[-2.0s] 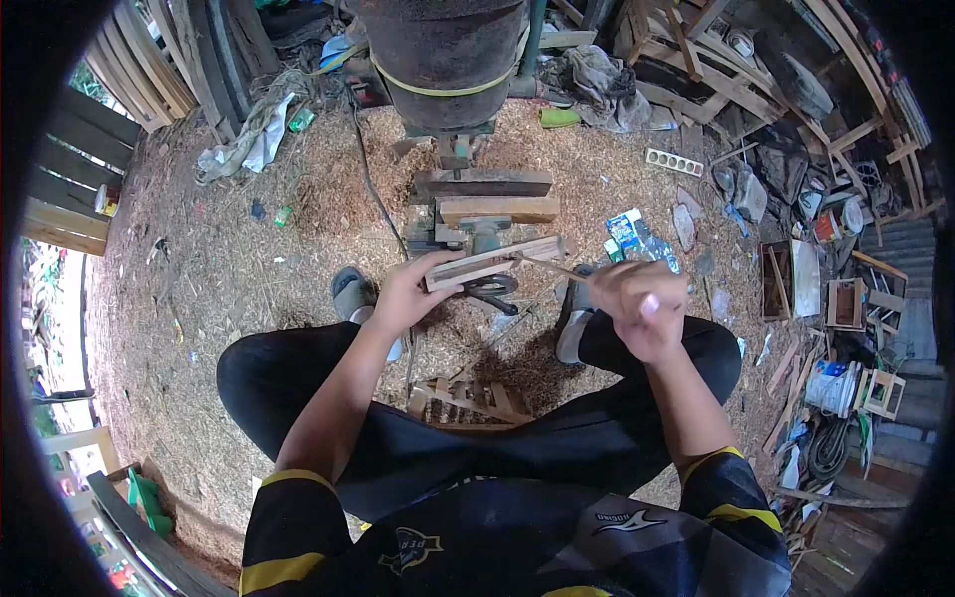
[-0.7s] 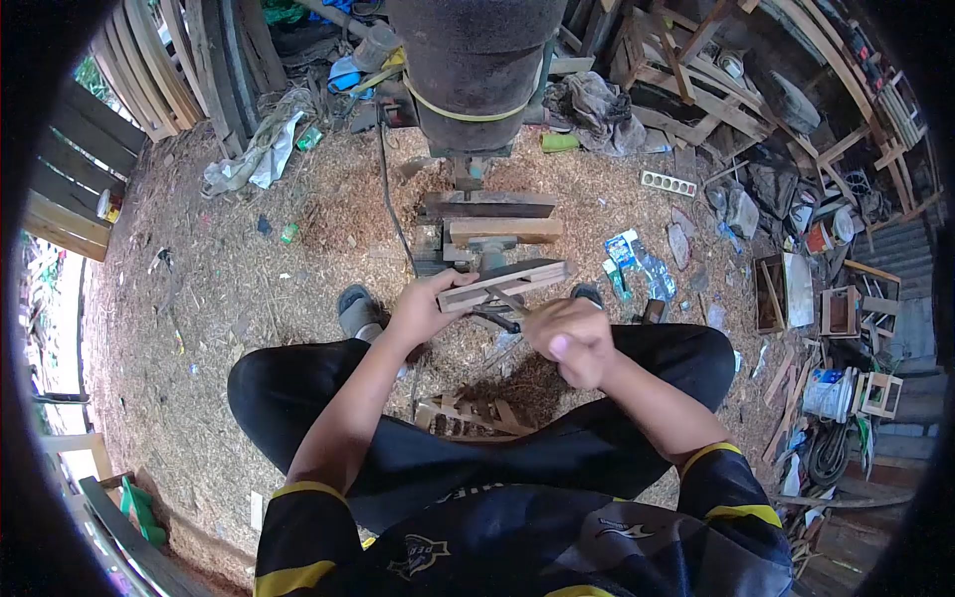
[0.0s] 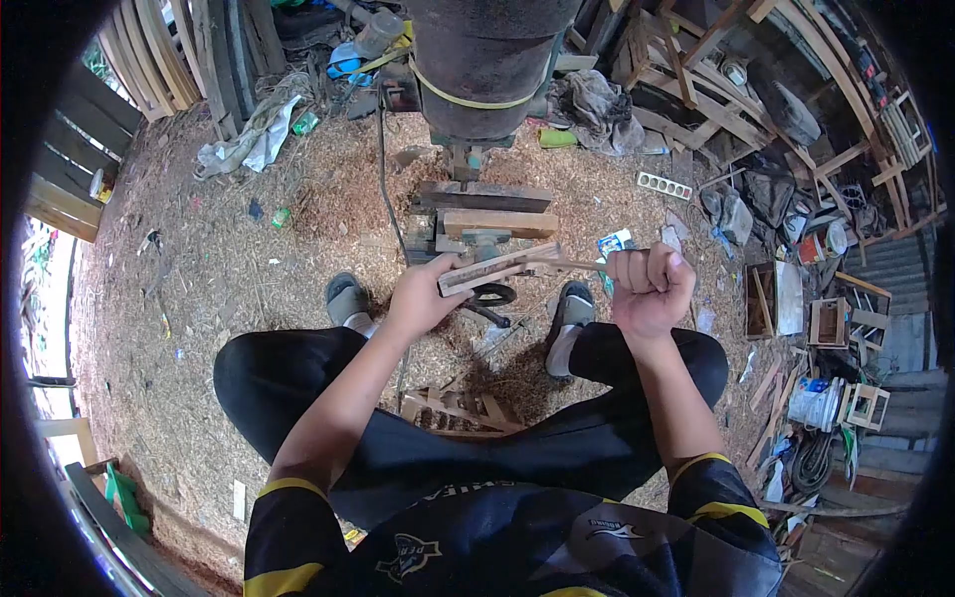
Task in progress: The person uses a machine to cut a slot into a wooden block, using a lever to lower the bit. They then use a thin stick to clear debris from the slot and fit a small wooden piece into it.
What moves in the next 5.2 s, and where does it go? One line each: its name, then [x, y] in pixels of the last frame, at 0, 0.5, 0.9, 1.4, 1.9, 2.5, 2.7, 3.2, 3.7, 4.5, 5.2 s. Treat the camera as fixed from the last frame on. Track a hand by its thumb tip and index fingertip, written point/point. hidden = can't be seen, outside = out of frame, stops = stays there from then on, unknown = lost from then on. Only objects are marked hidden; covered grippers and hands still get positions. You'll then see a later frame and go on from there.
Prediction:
slotted wooden block with dark faces: [498, 269] [500, 264] [496, 274] [493, 275] [498, 276] [494, 276] [496, 272] [503, 273] [495, 268] [491, 272] [457, 263]
thin wooden stick: [573, 264] [531, 266] [521, 274] [504, 284] [512, 290] [505, 284] [446, 299] [438, 292] [438, 303] [432, 302] [541, 278]
left hand: [471, 295]/[465, 266] [468, 292]/[462, 267] [468, 296]/[466, 267] [463, 301]/[464, 272] [468, 303]/[465, 270] [465, 303]/[463, 270] [471, 298]/[468, 268] [465, 299]/[468, 272] [464, 292]/[463, 268] [460, 298]/[458, 273] [439, 268]/[423, 249]
right hand: [677, 252]/[660, 286] [567, 274]/[577, 302] [571, 277]/[584, 304] [553, 284]/[570, 312] [533, 321]/[542, 331] [530, 296]/[551, 316] [456, 320]/[470, 331] [473, 281]/[498, 309] [476, 312]/[478, 326] [475, 321]/[492, 334] [639, 313]/[639, 324]

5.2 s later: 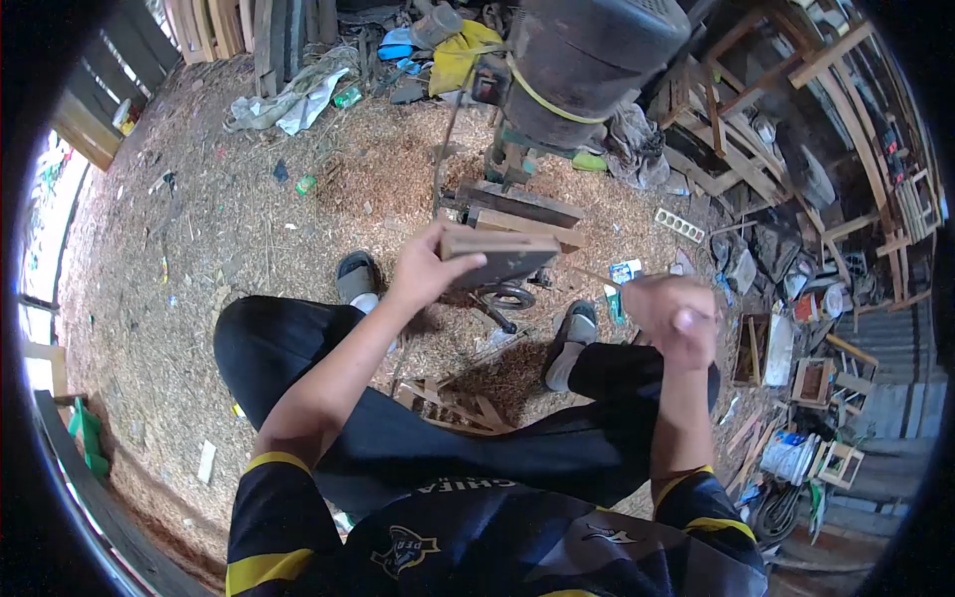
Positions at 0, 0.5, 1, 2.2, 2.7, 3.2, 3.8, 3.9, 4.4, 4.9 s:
slotted wooden block with dark faces: [498, 257] [505, 289] [504, 298] [519, 294] [532, 294] [531, 290] [528, 288] [530, 289] [524, 298] [530, 288]
left hand: [481, 259]/[467, 237] [453, 235]/[460, 252] [459, 250]/[471, 277] [490, 269]/[471, 267] [499, 266]/[482, 260] [479, 262]/[466, 267] [476, 256]/[452, 244] [492, 269]/[465, 234] [486, 302]/[498, 271] [504, 302]/[510, 274]
right hand: [685, 318]/[674, 332] [557, 336]/[563, 271] [543, 326]/[553, 304] [549, 323]/[563, 295] [574, 323]/[586, 296] [584, 321]/[590, 294] [580, 321]/[586, 289] [573, 317]/[586, 288] [552, 325]/[565, 294] [560, 310]/[572, 282]

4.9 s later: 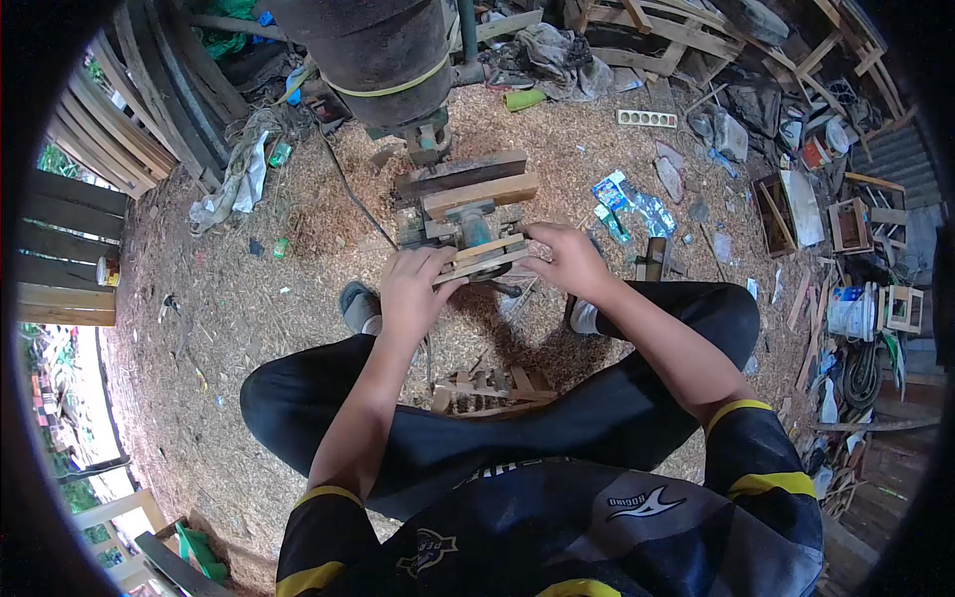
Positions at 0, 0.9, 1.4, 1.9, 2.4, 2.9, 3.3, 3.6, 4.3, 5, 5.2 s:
slotted wooden block with dark faces: [480, 258] [475, 259] [476, 246] [471, 245] [473, 246] [475, 247] [463, 270] [461, 267] [459, 279] [464, 254] [446, 288]
left hand: [461, 283]/[451, 254] [467, 286]/[457, 252] [468, 276]/[453, 245] [458, 275]/[443, 246] [457, 283]/[464, 248] [479, 288]/[455, 221] [447, 285]/[420, 248] [431, 293]/[414, 284] [432, 303]/[408, 254] [434, 306]/[415, 270] [430, 312]/[424, 275]
right hand: [522, 266]/[523, 232] [514, 261]/[515, 242] [529, 240]/[524, 217] [540, 243]/[539, 219] [539, 216]/[524, 225] [529, 244]/[544, 192] [524, 264]/[531, 198] [526, 273]/[509, 220] [525, 285]/[511, 250] [509, 241]/[552, 187] [521, 272]/[492, 233]

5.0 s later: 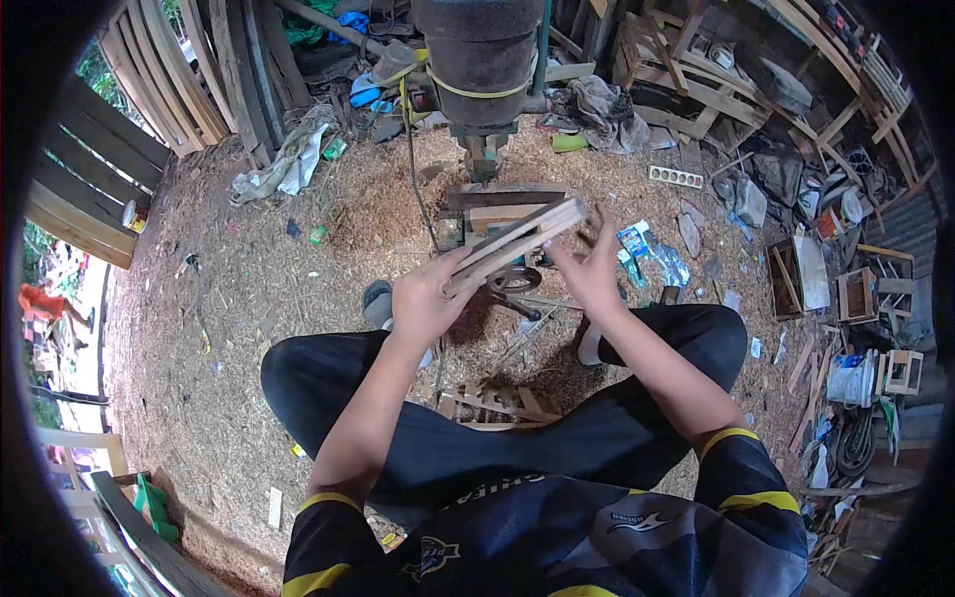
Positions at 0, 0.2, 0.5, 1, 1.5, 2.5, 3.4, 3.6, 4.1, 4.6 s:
slotted wooden block with dark faces: [512, 246] [492, 270] [522, 207] [568, 178] [549, 179] [537, 198] [508, 198] [497, 199] [480, 193] [485, 192]
left hand: [477, 285]/[469, 250] [473, 289]/[477, 254] [481, 240]/[463, 187] [491, 246]/[485, 220] [509, 248]/[509, 220] [528, 239]/[534, 202] [509, 241]/[513, 204] [491, 233]/[498, 205] [462, 232]/[476, 202] [454, 218]/[465, 192]
right hand: [550, 243]/[591, 205] [558, 269]/[541, 228] [583, 210]/[572, 189] [601, 182]/[594, 164] [584, 181]/[575, 162] [583, 192]/[582, 188] [549, 195]/[558, 200] [540, 195]/[550, 200] [520, 192]/[533, 198] [522, 201]/[524, 189]

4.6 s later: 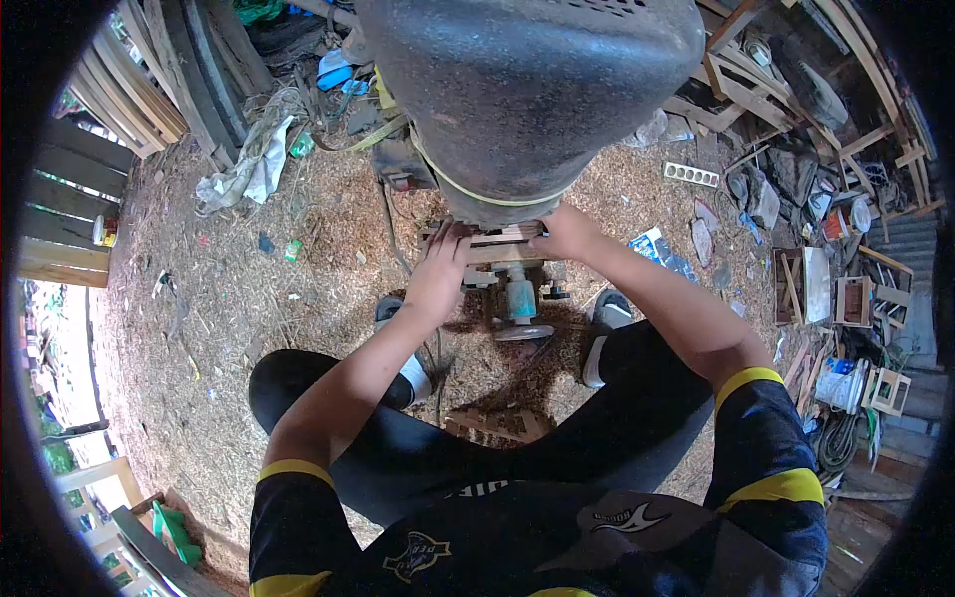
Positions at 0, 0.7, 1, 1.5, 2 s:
left hand: [453, 271]/[466, 237] [448, 248]/[458, 225] stops
right hand: [535, 245]/[537, 225] [540, 243]/[548, 212] [533, 308]/[553, 311] [515, 327]/[566, 321] [524, 316]/[539, 317]

